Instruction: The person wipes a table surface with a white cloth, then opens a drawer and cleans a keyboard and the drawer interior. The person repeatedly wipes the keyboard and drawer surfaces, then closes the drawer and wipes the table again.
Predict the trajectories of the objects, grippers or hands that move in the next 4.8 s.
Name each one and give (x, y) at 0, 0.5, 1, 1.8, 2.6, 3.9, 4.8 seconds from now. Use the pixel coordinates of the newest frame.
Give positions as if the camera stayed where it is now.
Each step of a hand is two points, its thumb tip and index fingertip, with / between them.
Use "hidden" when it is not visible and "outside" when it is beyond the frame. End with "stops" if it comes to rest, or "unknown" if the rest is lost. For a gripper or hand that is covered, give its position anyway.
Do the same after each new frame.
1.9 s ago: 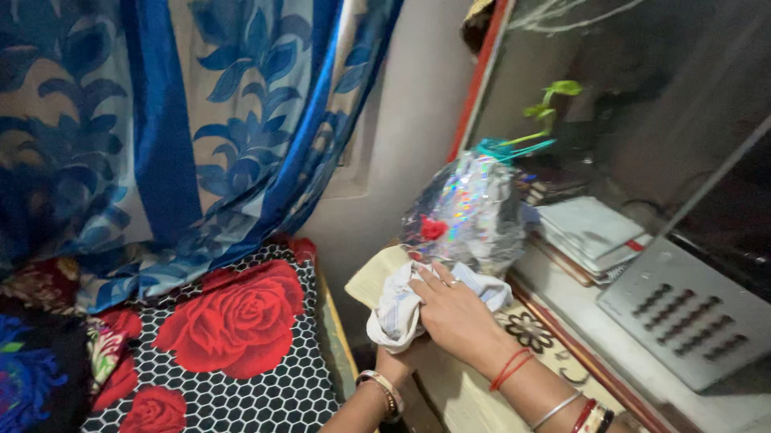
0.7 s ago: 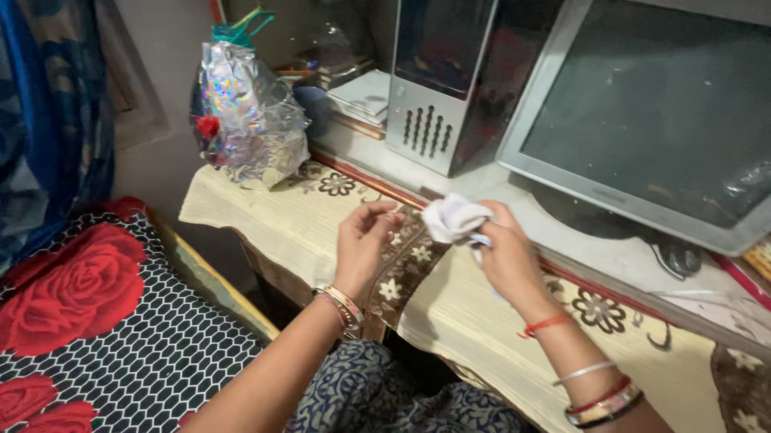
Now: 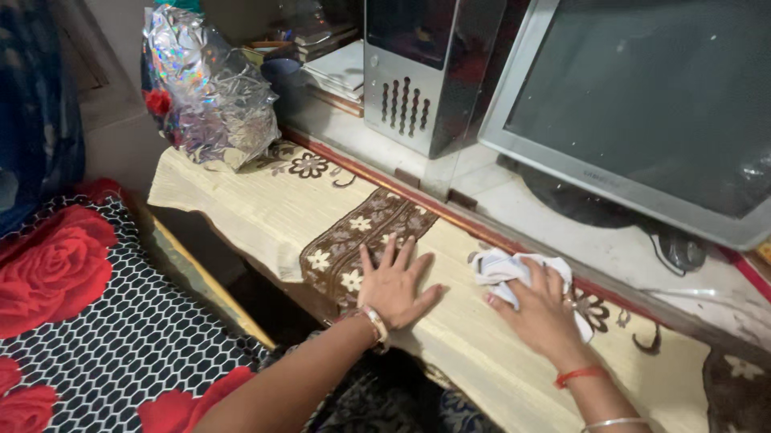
white cloth: (526, 281) (513, 273) (514, 279) (528, 310) (512, 328) (652, 369) (652, 369)
cream and brown floral table runner: (452, 295) (452, 295) (452, 295) (452, 295) (452, 295) (419, 296) (425, 282)
left hand: (443, 288)/(427, 252) (443, 291)/(432, 251) (434, 291)/(424, 251) (411, 283)/(401, 244) (427, 353)/(420, 313) (454, 367)/(415, 354) (450, 348)/(423, 345)
right hand: (491, 302)/(500, 277) (499, 286)/(502, 279) (504, 290)/(508, 279) (458, 328)/(490, 325) (508, 371)/(506, 352) outside (636, 420)/(616, 405)

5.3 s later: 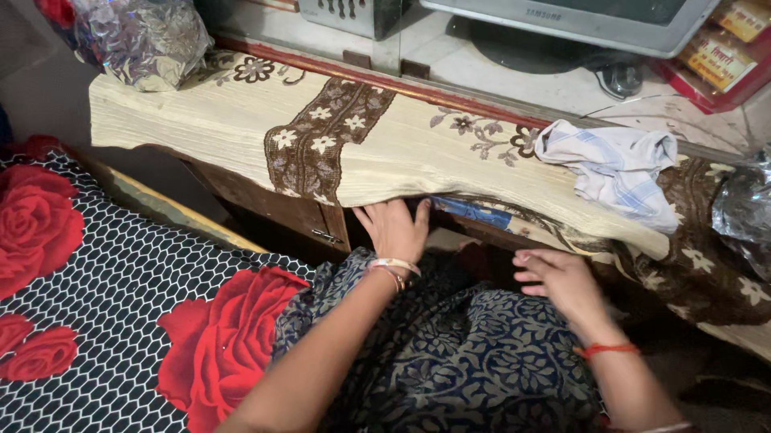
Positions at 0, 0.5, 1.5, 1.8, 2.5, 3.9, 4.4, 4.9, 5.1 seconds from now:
black keyboard: hidden hidden (581, 331) (581, 331) (581, 331) (575, 349) (558, 284) (528, 264) (523, 265)
wooden keyboard drawer: (512, 241) (526, 248) (576, 340) (573, 376) (518, 335) stops
left hand: (429, 204)/(396, 187) (454, 220)/(445, 220) (435, 295)/(439, 301) (450, 346)/(437, 343) (449, 307)/(471, 278) (417, 357)/(434, 243) (424, 221)/(435, 214) (380, 199)/(402, 210) (381, 206)/(399, 218)
right hand: (530, 253)/(519, 254) (530, 241)/(513, 245) (520, 326)/(506, 334) (514, 357)/(511, 341) (516, 348)/(476, 297) (549, 289)/(562, 289) (591, 232)/(589, 232) (529, 209)/(529, 209) (539, 195)/(542, 193)

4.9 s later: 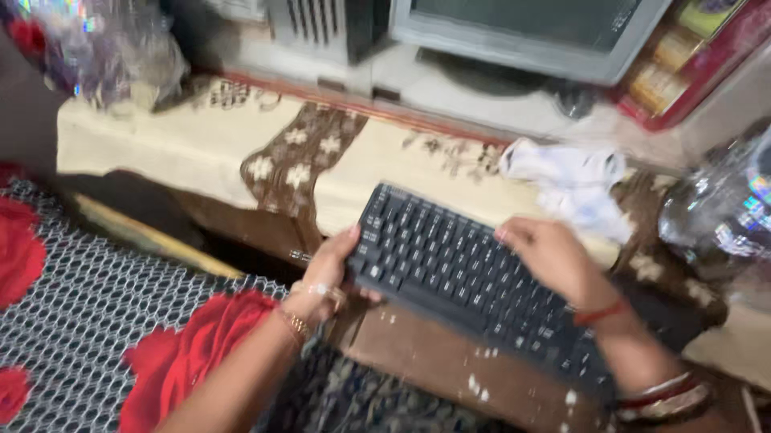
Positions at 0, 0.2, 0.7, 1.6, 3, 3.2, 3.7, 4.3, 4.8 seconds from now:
white cloth: (569, 182) (569, 182) (541, 180) (565, 323) (426, 349) (436, 328) (444, 282) (442, 276) (450, 277)
black keyboard: (500, 289) (495, 291) (494, 291) (508, 305) (502, 219) (497, 213) (498, 217) (495, 226) (495, 226)
left hand: (355, 226)/(378, 237) (356, 233)/(375, 245) (359, 233)/(379, 246) (359, 239)/(375, 251) (323, 174)/(348, 186) (329, 174)/(351, 179) (350, 173)/(348, 173) (409, 290)/(399, 244) (413, 309)/(402, 244)
right hand: (500, 234)/(501, 234) (509, 220)/(512, 218) (578, 182)/(558, 160) (591, 344)/(559, 324) (448, 391)/(411, 356) (457, 359)/(423, 329) (412, 306)/(425, 264) (418, 280)/(419, 261) (415, 282)/(414, 257)

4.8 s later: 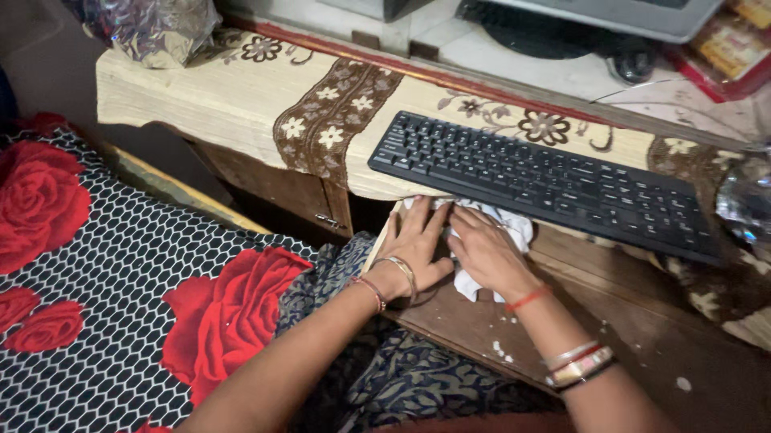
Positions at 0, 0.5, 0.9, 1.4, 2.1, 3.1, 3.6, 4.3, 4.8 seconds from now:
white cloth: (482, 241) (525, 255) (601, 288) (675, 334) (751, 403) (458, 267) (449, 310) (630, 409) (752, 413)
left hand: (448, 266)/(441, 201) (473, 288)/(455, 217) (525, 324)/(516, 245) (555, 357)/(551, 273) (548, 359)/(549, 277) (404, 248)/(399, 209) (415, 256)/(403, 222) (526, 371)/(530, 326) (567, 419)/(590, 355)
right hand: (452, 240)/(452, 216) (482, 247)/(485, 220) (553, 283)/(555, 251) (642, 302)/(654, 284) (669, 358)/(746, 368) (416, 284)/(422, 250) (427, 338)/(409, 310) outside/(619, 425) (721, 407)/(722, 377)

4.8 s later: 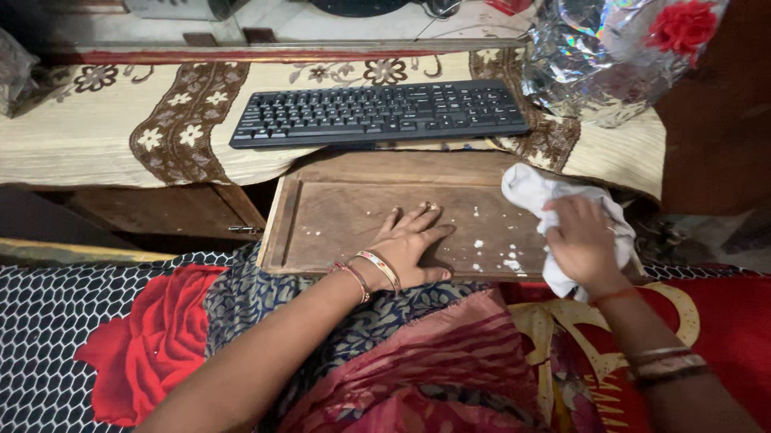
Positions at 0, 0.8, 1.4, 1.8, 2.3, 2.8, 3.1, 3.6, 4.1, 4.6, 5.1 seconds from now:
white cloth: (572, 225) (390, 216) (347, 223) (337, 205) (314, 197) (312, 202) (339, 228) (393, 250) (498, 257) (559, 232) (575, 213)
left hand: (446, 279)/(451, 227) (391, 251)/(369, 175) (331, 214)/(311, 173) (295, 211)/(270, 194) (266, 209)/(265, 200) (273, 206)/(273, 199) (288, 205)/(289, 198) (363, 227)/(359, 211) (468, 250)/(458, 211) (523, 283)/(530, 222) (543, 286)/(547, 219)
right hand: (554, 230)/(550, 209) (378, 220)/(369, 200) (335, 224)/(326, 204) (337, 218)/(320, 195) (311, 200)/(296, 183) (302, 215)/(294, 188) (311, 237)/(303, 218) (370, 255)/(365, 238) (472, 254)/(464, 235) (550, 238)/(547, 224) (567, 215)/(557, 203)

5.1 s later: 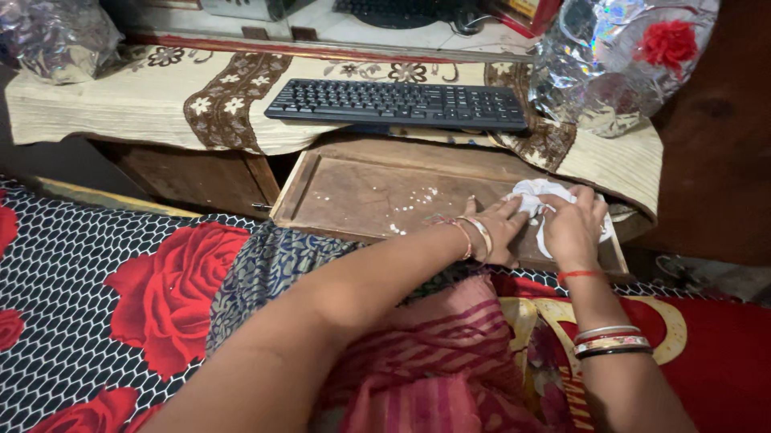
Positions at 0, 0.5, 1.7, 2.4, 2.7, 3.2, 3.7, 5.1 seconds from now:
white cloth: (554, 210) (542, 192) (429, 176) (354, 170) (342, 171) (336, 174) (331, 186) (328, 166)
left hand: (514, 270)/(527, 212) (507, 256)/(502, 186) (405, 230)/(391, 164) (338, 213)/(313, 167) (315, 197)/(292, 160) (291, 195)/(300, 173) stops
right hand: (547, 212)/(539, 200) (516, 201)/(520, 186) (402, 185)/(409, 168) (334, 182)/(333, 162) (323, 181)/(321, 164) (328, 179)/(316, 173) (329, 187)/(311, 181) (327, 165)/(316, 161)

